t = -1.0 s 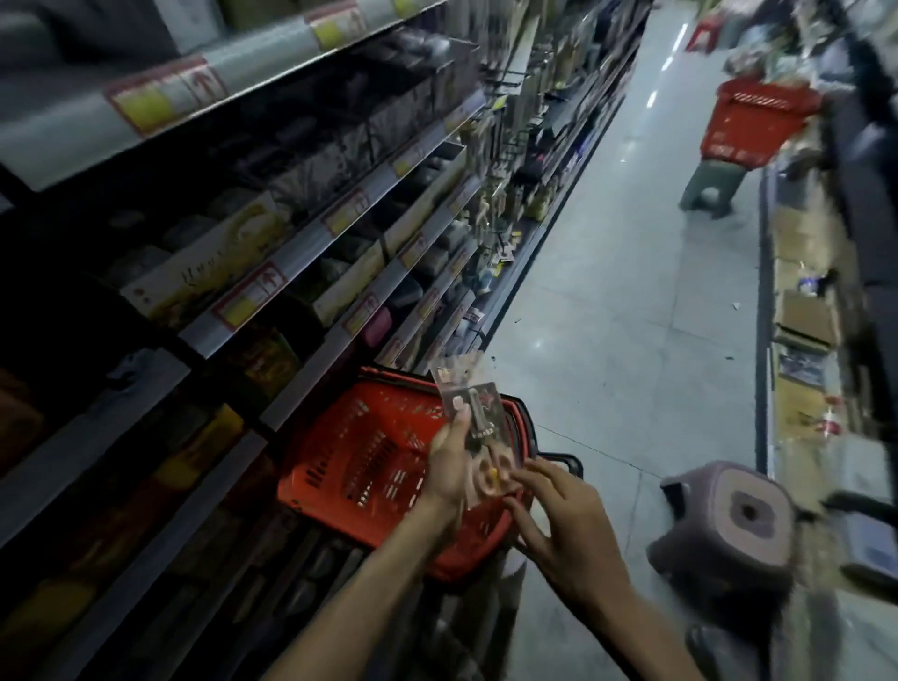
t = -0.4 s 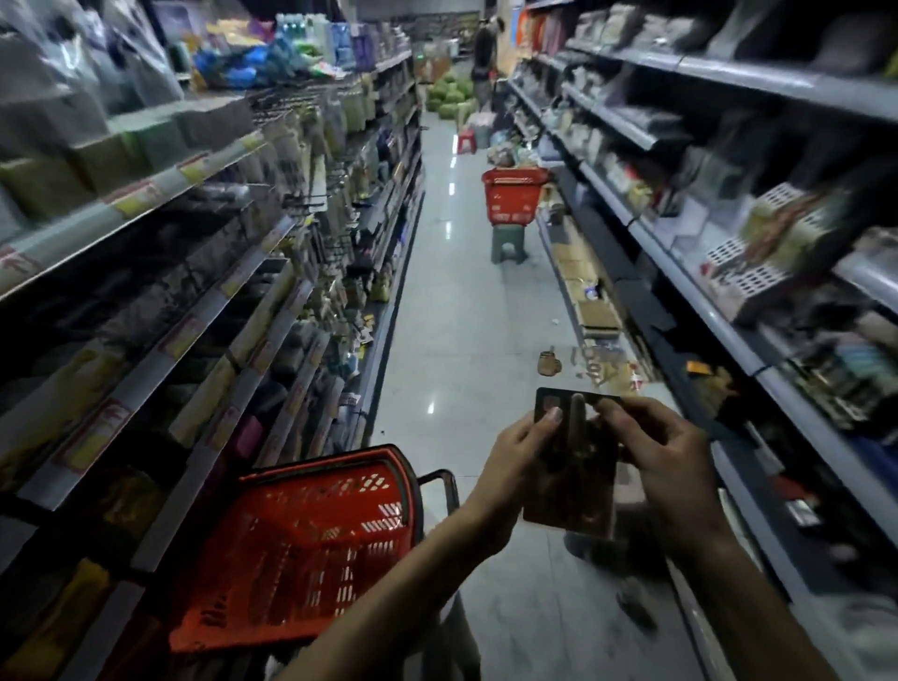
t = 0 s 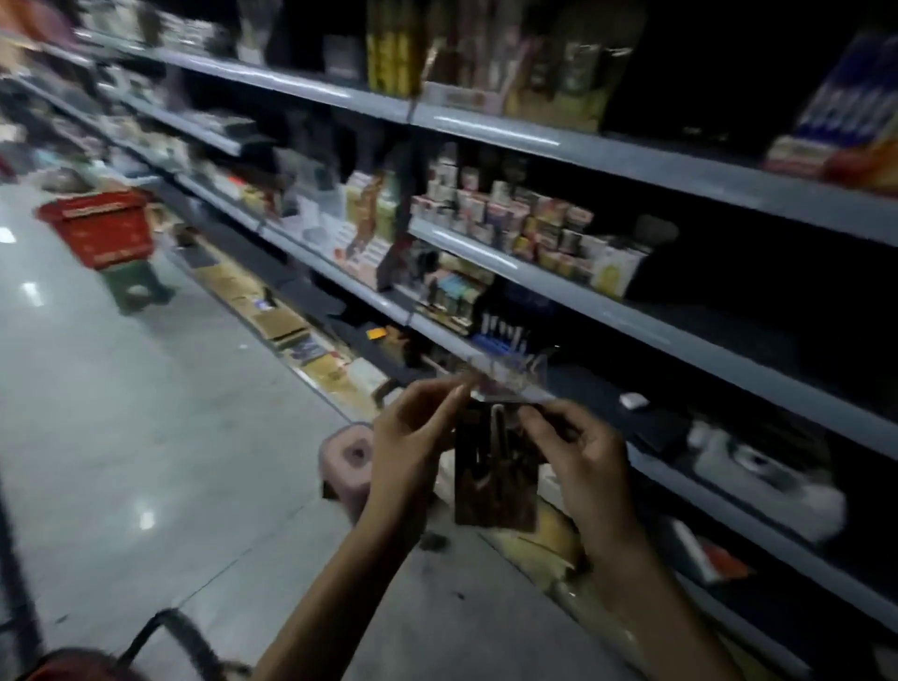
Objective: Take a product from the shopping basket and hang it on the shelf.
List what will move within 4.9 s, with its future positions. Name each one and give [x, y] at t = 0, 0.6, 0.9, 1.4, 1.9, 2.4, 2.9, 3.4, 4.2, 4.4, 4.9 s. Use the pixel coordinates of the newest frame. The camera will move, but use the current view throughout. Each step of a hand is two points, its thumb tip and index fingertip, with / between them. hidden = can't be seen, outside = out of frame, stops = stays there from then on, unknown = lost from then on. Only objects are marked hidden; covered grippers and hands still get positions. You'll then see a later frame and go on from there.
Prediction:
packaged pink scissors: [497, 452] outside outside outside outside outside outside outside outside outside outside
left hand: [461, 390]/[467, 392] outside outside outside outside outside outside outside outside outside outside
right hand: [528, 412]/[522, 417] outside outside outside outside outside outside outside outside outside outside

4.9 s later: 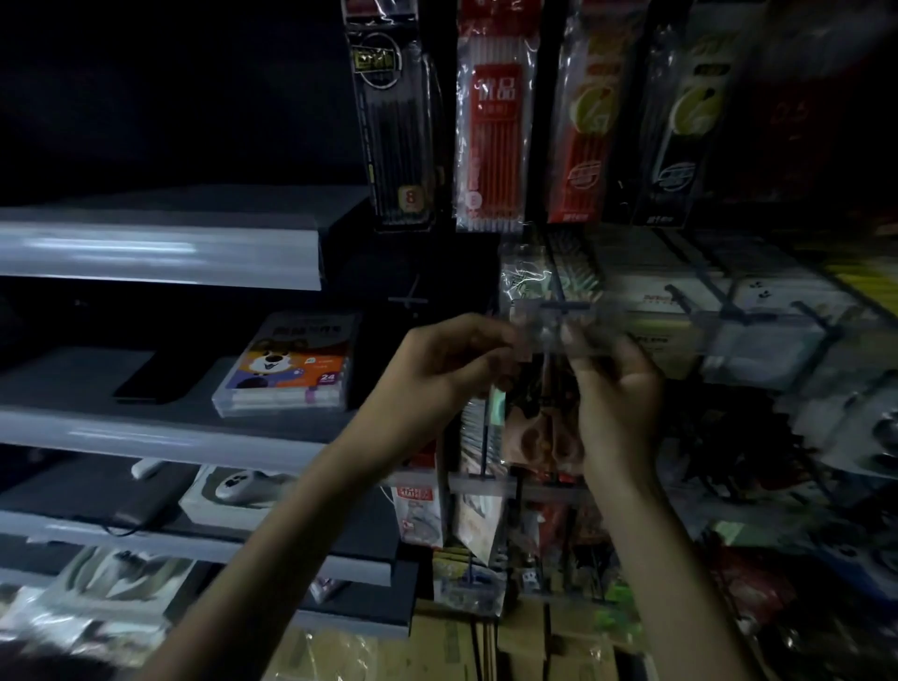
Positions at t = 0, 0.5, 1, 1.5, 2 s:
packaged pink scissors: [544, 382] [540, 378] [538, 360] stops
left hand: [500, 355]/[519, 344] [505, 398]/[510, 392] [504, 369]/[503, 370] [502, 379]/[491, 370] [511, 393]/[502, 389]
right hand: [573, 328]/[573, 333] [565, 359]/[579, 349] [555, 358]/[584, 349] [548, 371]/[590, 356] [557, 377]/[583, 362]

